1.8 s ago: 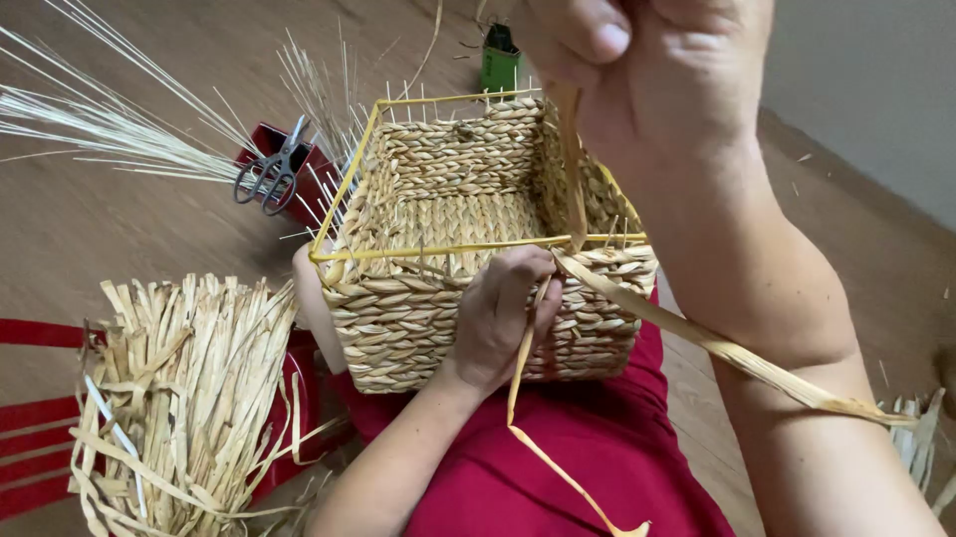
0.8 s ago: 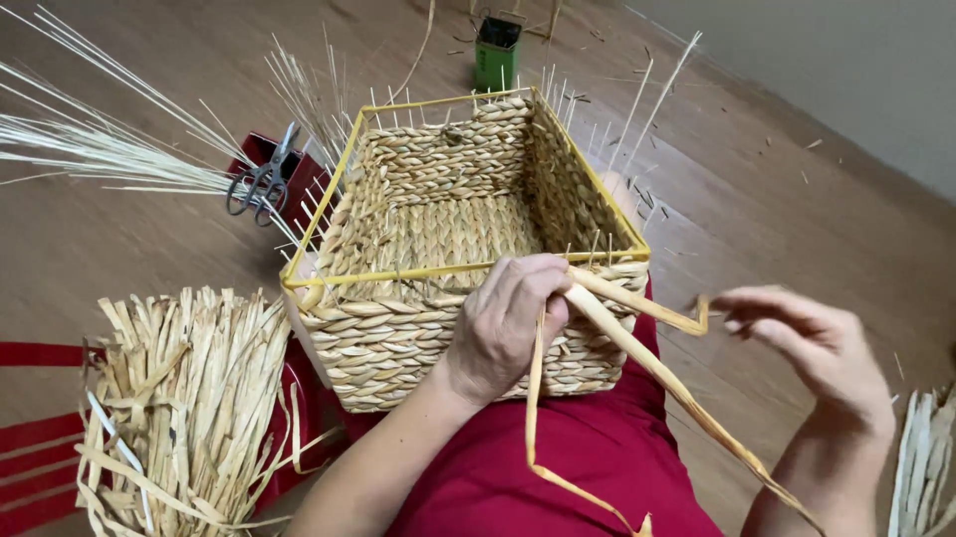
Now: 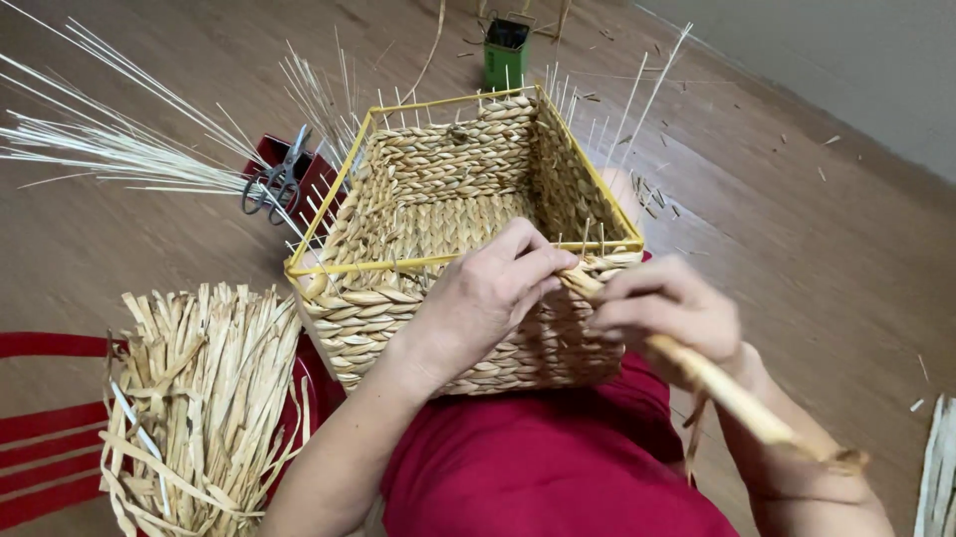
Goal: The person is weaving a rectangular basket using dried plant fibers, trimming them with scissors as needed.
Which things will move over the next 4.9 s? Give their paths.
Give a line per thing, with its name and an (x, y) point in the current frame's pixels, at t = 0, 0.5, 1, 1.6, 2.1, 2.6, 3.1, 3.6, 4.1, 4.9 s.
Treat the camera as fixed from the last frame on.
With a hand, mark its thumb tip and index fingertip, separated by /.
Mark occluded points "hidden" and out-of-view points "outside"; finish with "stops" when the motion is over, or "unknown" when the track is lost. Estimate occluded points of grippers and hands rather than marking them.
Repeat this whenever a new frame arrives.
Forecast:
bunch of dried fiber weaving strands: (642, 331) (608, 296) (616, 260) (621, 266) (627, 274) (610, 268) (647, 248) (640, 261) (621, 271) (643, 266)
left hand: (557, 285)/(570, 259) (534, 268)/(546, 248) (556, 260)/(569, 249) (558, 265)/(576, 242) (578, 303)/(582, 259) (582, 269)/(592, 252) (562, 268)/(572, 253) (569, 271)/(606, 243) (558, 269)/(556, 232) (599, 271)/(607, 253)
right hand: (607, 346)/(585, 323) (573, 256)/(568, 205) (613, 309)/(624, 262) (691, 288)/(698, 259) (645, 306)/(646, 279) (616, 269)/(617, 262) (599, 272)/(599, 219) (646, 290)/(664, 241) (677, 311)/(703, 274) (625, 286)/(627, 280)

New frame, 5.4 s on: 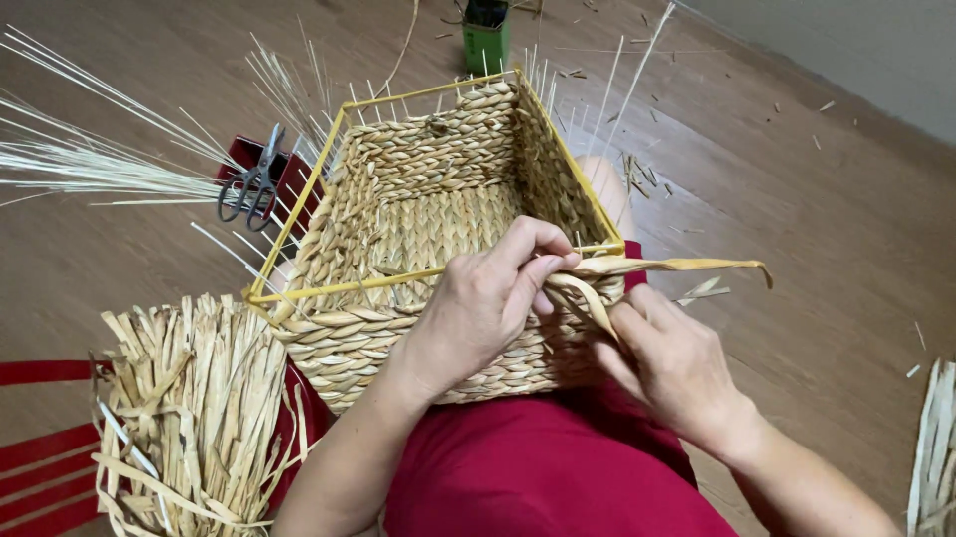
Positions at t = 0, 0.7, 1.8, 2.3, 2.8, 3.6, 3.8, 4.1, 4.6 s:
bunch of dried fiber weaving strands: (609, 279) (675, 297) (629, 267) (676, 285) (657, 324) (653, 308) (649, 310) (648, 316) (627, 288)
left hand: (554, 262)/(560, 244) (564, 276)/(575, 261) (582, 273)/(581, 244) (609, 302)/(614, 276) (589, 323)/(605, 302) (586, 319)/(598, 297) (584, 326)/(598, 304) (586, 339)/(602, 318) (609, 343)/(591, 316)
right hand: (598, 344)/(616, 328) (598, 275)/(590, 229) (655, 305)/(675, 284) (778, 240)/(779, 222) (781, 387)/(766, 365) (642, 258)/(624, 245) (627, 253)/(618, 237) (626, 264)/(615, 251) (646, 216)/(652, 217)

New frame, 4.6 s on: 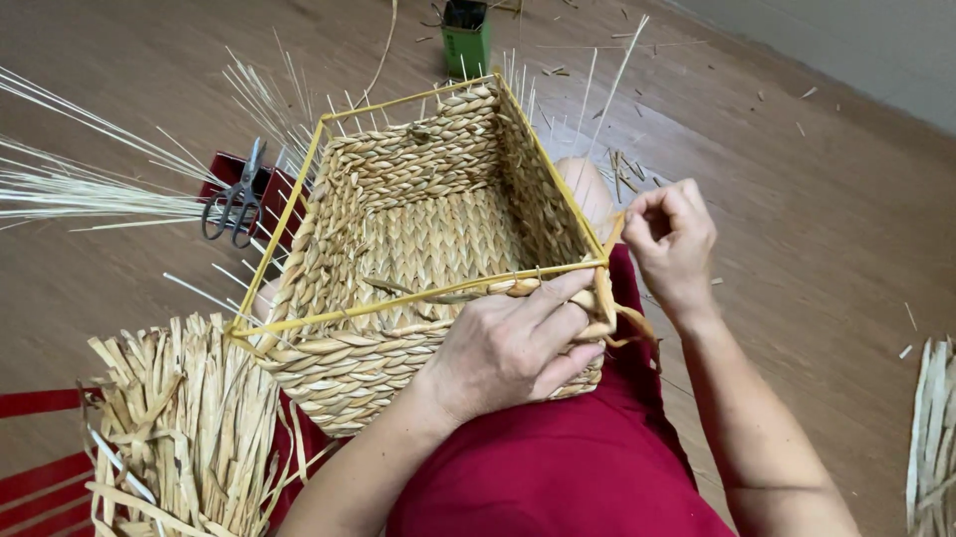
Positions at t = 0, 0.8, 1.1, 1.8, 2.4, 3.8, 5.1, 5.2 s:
woven rectangular basket with yellow frame: (426, 261) (411, 259) (414, 265) (465, 265) (476, 255) (505, 259) (401, 313) (401, 313)
metal scissors with dark handles: (242, 191) (242, 191) (242, 191) (242, 191) (242, 191) (256, 210) (551, 376) (644, 343)
bunch of dried fiber weaving strands: (609, 291) (604, 275) (609, 280) (655, 250) (618, 266) (674, 259) (594, 292) (594, 292)
left hand: (592, 351)/(572, 326) (532, 284)/(536, 265) (536, 289)/(546, 259) (445, 460)/(435, 433) (117, 523)/(110, 517) (254, 234)/(243, 238) (545, 466)/(540, 427) (503, 417)/(503, 387)
right hand: (627, 214)/(632, 215) (701, 237)/(687, 238) (624, 304)/(630, 283) (657, 262)/(647, 250) (636, 265)/(629, 244) (680, 318)/(676, 295) (587, 422)/(578, 342) (644, 404)/(643, 312)

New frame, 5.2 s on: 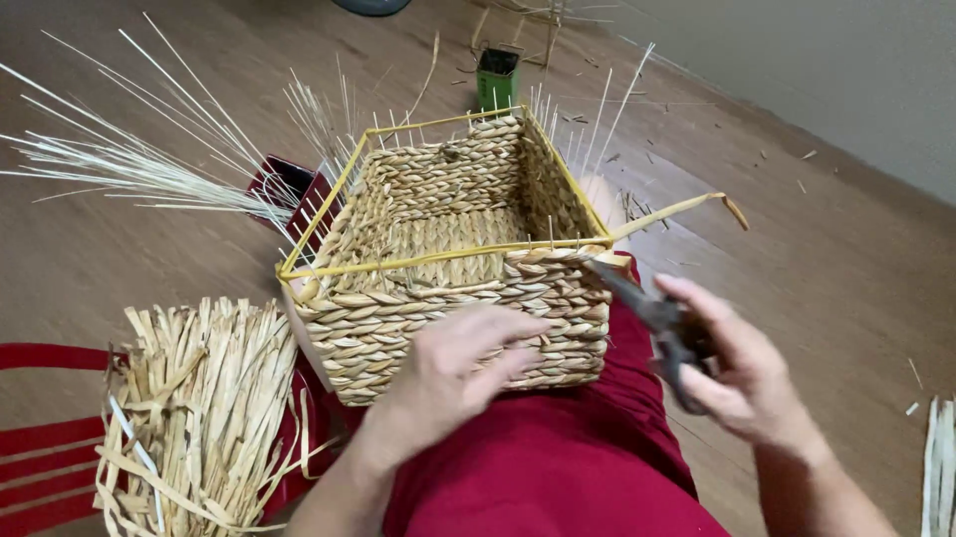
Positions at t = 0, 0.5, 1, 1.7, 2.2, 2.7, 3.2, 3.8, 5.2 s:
metal scissors with dark handles: (660, 321) (659, 254) (640, 247) (635, 337) (582, 350) (565, 336) (703, 305) (671, 357) (665, 374)
left hand: (531, 361)/(534, 334) (552, 229)/(540, 213) (567, 227)/(552, 219) (530, 245)/(533, 232) (542, 257)/(534, 251) (556, 262)/(529, 250) (588, 244)/(586, 242) (552, 345)/(547, 328) (529, 404)/(526, 362)
right hand: (657, 376)/(662, 291) (651, 322)/(668, 240) (656, 284)/(639, 237) (626, 334)/(623, 290) (596, 331)/(577, 310) (588, 326)/(561, 301) (671, 319)/(691, 278) (684, 380)/(674, 331) (622, 415)/(612, 356)

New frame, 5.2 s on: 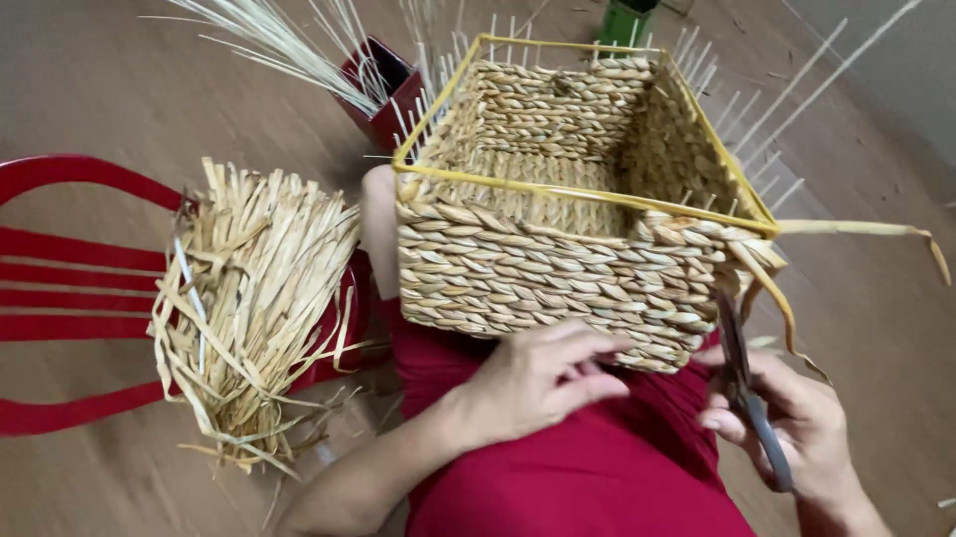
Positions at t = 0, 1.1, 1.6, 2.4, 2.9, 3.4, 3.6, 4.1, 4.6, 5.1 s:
woven rectangular basket with yellow frame: (575, 201) (587, 234) (605, 255) (532, 167) (578, 184) (543, 171) (617, 193) (583, 208) (565, 186) (566, 175)
metal scissors with dark handles: (744, 391) (374, 83) (374, 90) (363, 80) stops
bunch of dried fiber weaving strands: (777, 257) (777, 257) (777, 257) (721, 238) (753, 255) (788, 133) (748, 82) (456, 236) (467, 231) (448, 212)
left hand: (612, 382)/(618, 339) (378, 129)/(349, 110) (377, 119)/(338, 87) (624, 240)/(659, 199) (732, 247)/(747, 214) (682, 149)/(703, 140) (447, 96)/(423, 99) (382, 158)/(385, 135) (387, 166)/(390, 143) (399, 163)/(395, 141)
right hand: (695, 420)/(704, 358) (676, 363)/(664, 343) (686, 386)/(673, 368) (697, 272)/(739, 243) (763, 254)/(761, 239) (777, 273)/(779, 253) (776, 225)/(795, 194) (744, 247)/(766, 212) (758, 227)/(796, 202) (455, 209)/(429, 115)

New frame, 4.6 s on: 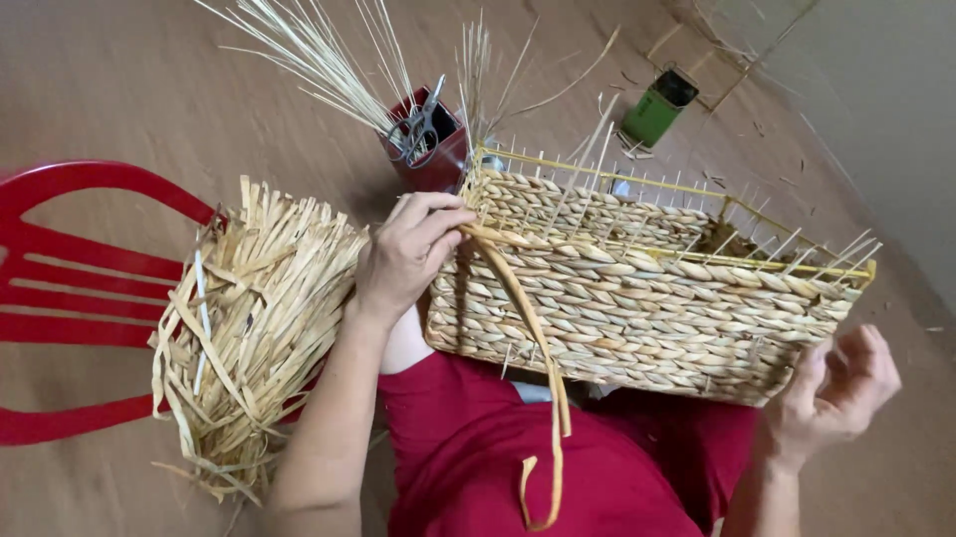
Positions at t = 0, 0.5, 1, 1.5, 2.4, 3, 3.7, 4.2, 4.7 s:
bunch of dried fiber weaving strands: (526, 306) (511, 285) (564, 270) (548, 280) (517, 263) (508, 242) (537, 262) (533, 254) (568, 226)
left hand: (457, 230)/(467, 210) (468, 228)/(471, 209) (467, 228)/(483, 213) (468, 221)/(471, 212) (479, 215)/(487, 206) (490, 224)/(499, 217) (501, 224)/(509, 214) (499, 214)/(503, 207) (527, 232)/(517, 225)
right hand: (805, 346)/(846, 331) (516, 281)/(510, 190) (532, 253)/(529, 238) (497, 247)/(494, 222) (512, 325)/(484, 286) (517, 253)/(517, 212) (594, 267)/(616, 264) (518, 295)/(541, 279) (595, 258)/(589, 241)

